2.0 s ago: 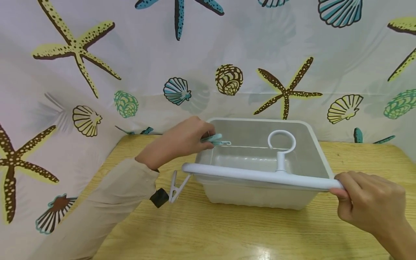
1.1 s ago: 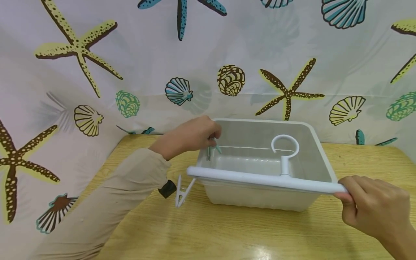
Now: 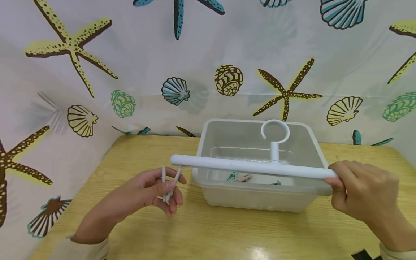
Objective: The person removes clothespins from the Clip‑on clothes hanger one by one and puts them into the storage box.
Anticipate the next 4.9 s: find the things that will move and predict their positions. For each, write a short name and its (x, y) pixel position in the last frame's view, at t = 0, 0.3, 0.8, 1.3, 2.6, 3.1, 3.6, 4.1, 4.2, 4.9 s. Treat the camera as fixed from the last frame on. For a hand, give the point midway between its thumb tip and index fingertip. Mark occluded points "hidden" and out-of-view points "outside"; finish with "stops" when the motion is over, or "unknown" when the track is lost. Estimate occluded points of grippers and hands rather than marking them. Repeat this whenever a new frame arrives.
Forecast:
white clip-on clothes hanger: (274, 168) (273, 168) (274, 169) (275, 174) (274, 175) (280, 170) (281, 170) (279, 170) (280, 170) (279, 178)
light gray clothespin: (169, 187) (169, 189) (171, 186) (173, 189) (169, 196) (165, 193) (164, 191) (156, 167) (158, 163) (178, 149)
left hand: (172, 178) (169, 181) (171, 182) (172, 189) (164, 193) (160, 193) (160, 190) (153, 169) (154, 167) (169, 153)

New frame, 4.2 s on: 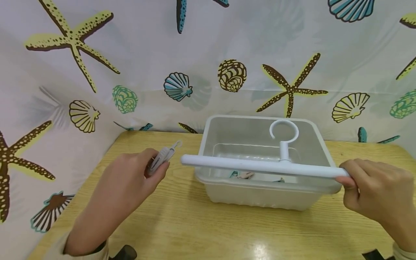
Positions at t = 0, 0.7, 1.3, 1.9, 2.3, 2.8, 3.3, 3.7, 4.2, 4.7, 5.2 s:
white clip-on clothes hanger: (285, 168) (284, 175) (283, 177) (285, 178) (286, 178) (289, 179) (289, 179) (288, 179) (287, 185) (285, 197) (279, 217)
light gray clothespin: (161, 159) (183, 145) (199, 140) (210, 141) (214, 145) (214, 144) (214, 141) (281, 162) stops
left hand: (156, 163) (172, 149) (187, 146) (198, 146) (202, 148) (202, 145) (199, 140) (207, 145) (211, 178) (207, 188) (198, 211)
right hand: (320, 170) (320, 175) (320, 177) (321, 179) (322, 181) (325, 182) (324, 181) (325, 181) (324, 185) (324, 196) (318, 210)

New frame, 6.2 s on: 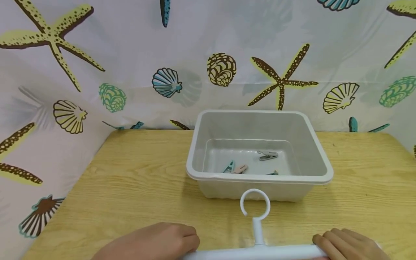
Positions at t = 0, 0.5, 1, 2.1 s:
white clip-on clothes hanger: (259, 252) (255, 249) (252, 248) (253, 242)
left hand: (184, 251) (180, 244) (180, 239) (186, 230)
right hand: (290, 241) (283, 236) (279, 239) (278, 236)

